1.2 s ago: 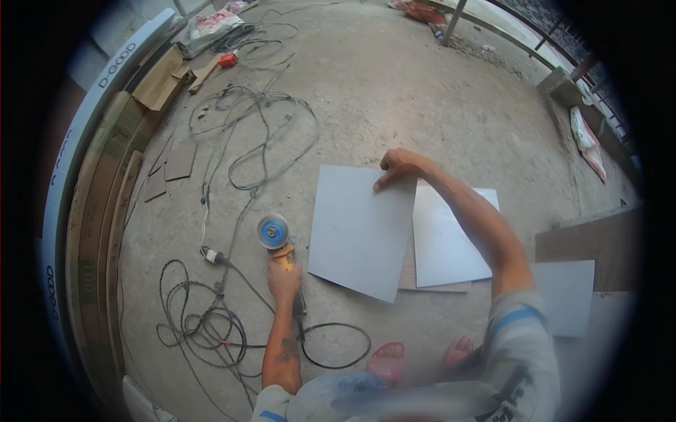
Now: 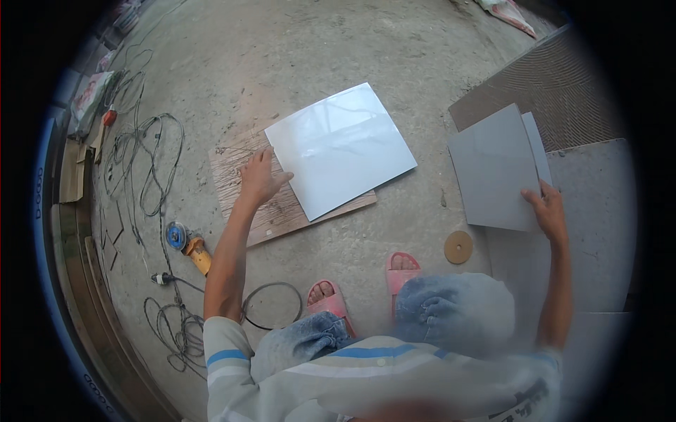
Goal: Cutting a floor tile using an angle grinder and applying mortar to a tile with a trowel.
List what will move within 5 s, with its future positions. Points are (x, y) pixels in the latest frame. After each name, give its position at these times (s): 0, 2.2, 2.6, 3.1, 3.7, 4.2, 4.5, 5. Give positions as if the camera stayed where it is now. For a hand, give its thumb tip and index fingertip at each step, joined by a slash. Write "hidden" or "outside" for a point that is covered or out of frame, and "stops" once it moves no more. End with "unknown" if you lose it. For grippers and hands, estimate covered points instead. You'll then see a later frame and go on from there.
glossy tile with patterned back: (340, 150) outside outside outside outside outside hidden outside
left hand: (286, 176)/(266, 151) outside/(541, 419) outside outside outside outside outside outside
right hand: (527, 190)/(526, 182) outside outside outside outside outside outside outside

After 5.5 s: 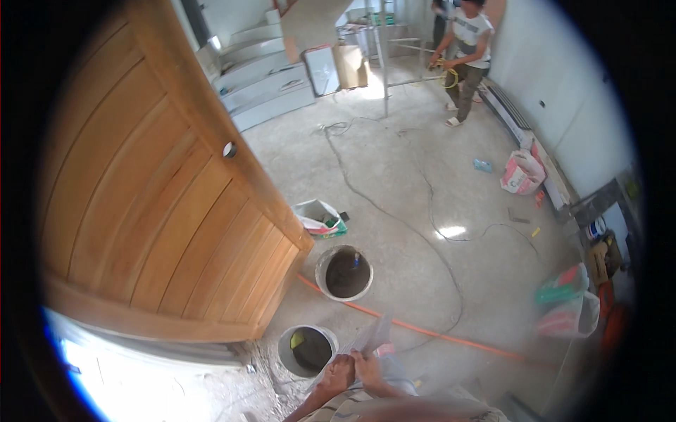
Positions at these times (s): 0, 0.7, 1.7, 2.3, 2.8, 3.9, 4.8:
glossy tile with patterned back: (375, 340) (350, 348) (307, 351) (309, 349) (307, 352) (308, 350) (309, 346)
left hand: (349, 369)/(350, 363) (309, 365)/(313, 367) (296, 372)/(302, 380) (307, 375)/(305, 375) (325, 385)/(323, 385) (315, 377)/(319, 381) (361, 386)/(360, 392)
right hand: (350, 352)/(354, 354) (366, 376)/(363, 373) (338, 348)/(339, 346) (348, 344)/(354, 343) (344, 343)/(350, 339) (339, 322)/(343, 319) (397, 332)/(400, 328)

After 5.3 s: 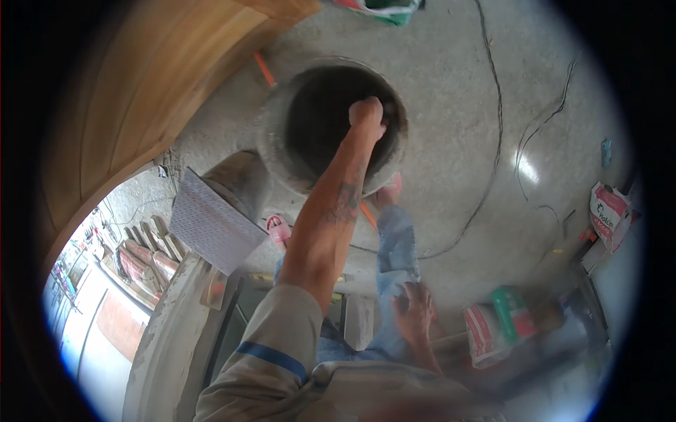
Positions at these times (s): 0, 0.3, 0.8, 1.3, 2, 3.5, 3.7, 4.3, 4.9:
blue-handled trowel: (357, 126) (354, 130) (311, 99) (339, 96) hidden hidden (317, 203) (387, 106) (350, 141)
left hand: (373, 98)/(374, 100) (358, 118)/(359, 120) (333, 127)/(335, 136) (347, 129)/(346, 130) (378, 130)/(374, 129) (314, 326)/(314, 319) (324, 333)/(319, 328) (378, 99)/(378, 106) (336, 162)/(330, 167)
right hand: (395, 299)/(407, 283) (406, 295)/(416, 279) (409, 288)/(416, 276) (415, 286)/(420, 275) (435, 271)/(439, 261) (333, 293)/(339, 265) (391, 321)/(390, 291) (425, 346)/(433, 335) (433, 343)/(440, 334)

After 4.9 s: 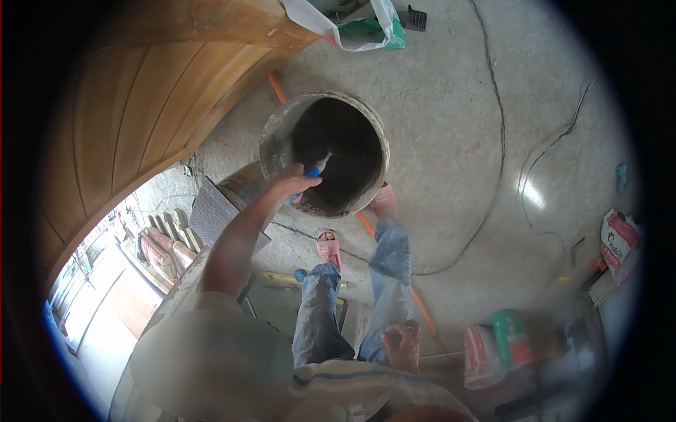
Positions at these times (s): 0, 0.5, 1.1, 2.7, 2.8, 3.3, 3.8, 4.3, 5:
blue-handled trowel: (322, 164) hidden hidden (219, 223) (222, 223) (231, 239) (286, 202) (343, 169) (217, 254)
left hand: (310, 181)/(306, 184) (327, 158)/(327, 158) (323, 177)/(324, 177) (236, 236)/(230, 236) (242, 237)/(234, 234) (240, 248)/(235, 243) (337, 172)/(337, 172) (348, 171)/(342, 171) (226, 267)/(229, 261)
right hand: (383, 337)/(391, 329) (383, 334)/(391, 327) (382, 334)/(391, 328) (378, 301)/(390, 287) (380, 302)/(391, 288) (378, 305)/(395, 291) (384, 308)/(401, 291) (392, 301)/(407, 285) (382, 297)/(395, 282)

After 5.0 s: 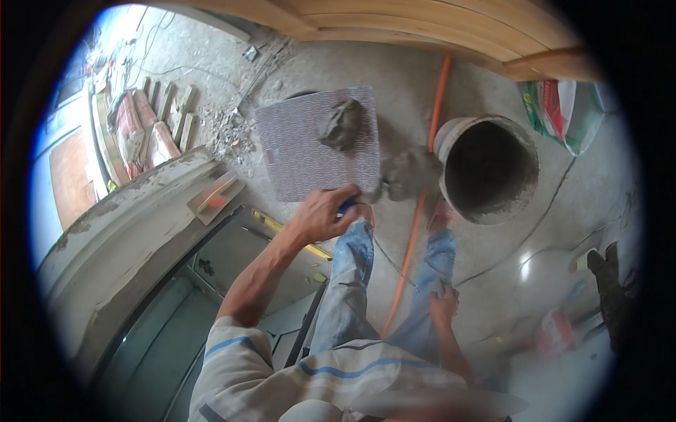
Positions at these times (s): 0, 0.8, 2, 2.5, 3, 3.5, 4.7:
blue-handled trowel: (382, 189) (320, 148) (283, 167) (253, 153) (245, 149) (273, 179) (319, 182)
left hand: (363, 208)/(358, 201) (322, 172)/(315, 176) (276, 184)/(273, 191) (245, 163)/(239, 167) (237, 159)/(236, 169) (262, 185)/(264, 203) (309, 184)/(296, 206)
right hand: (433, 294)/(444, 284) (407, 295)/(418, 286) (403, 281)/(415, 267) (369, 201)/(386, 180) (411, 283)/(424, 265) (415, 294)/(430, 279) (413, 294)/(426, 281)

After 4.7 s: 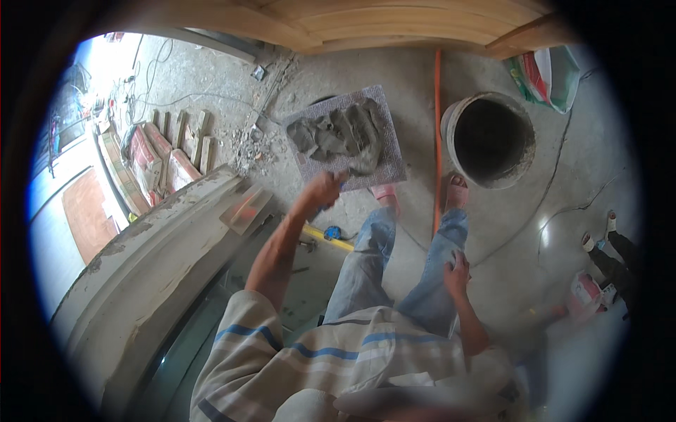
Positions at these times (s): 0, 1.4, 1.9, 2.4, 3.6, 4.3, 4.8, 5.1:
blue-handled trowel: (354, 169) (373, 182) (361, 190) (354, 142) (305, 154) (311, 172) (322, 158) (310, 187)
left hand: (345, 171)/(336, 193) (365, 190)/(364, 206) (359, 205)/(352, 212) (354, 146)/(345, 154) (311, 160)/(306, 169) (309, 184)/(308, 202) (327, 171)/(325, 180) (305, 194)/(306, 211)
right hand: (447, 264)/(457, 250) (416, 208)/(411, 201) (446, 268)/(452, 254) (443, 267)/(452, 253) (447, 265)/(453, 255) (447, 262)/(452, 250) stops

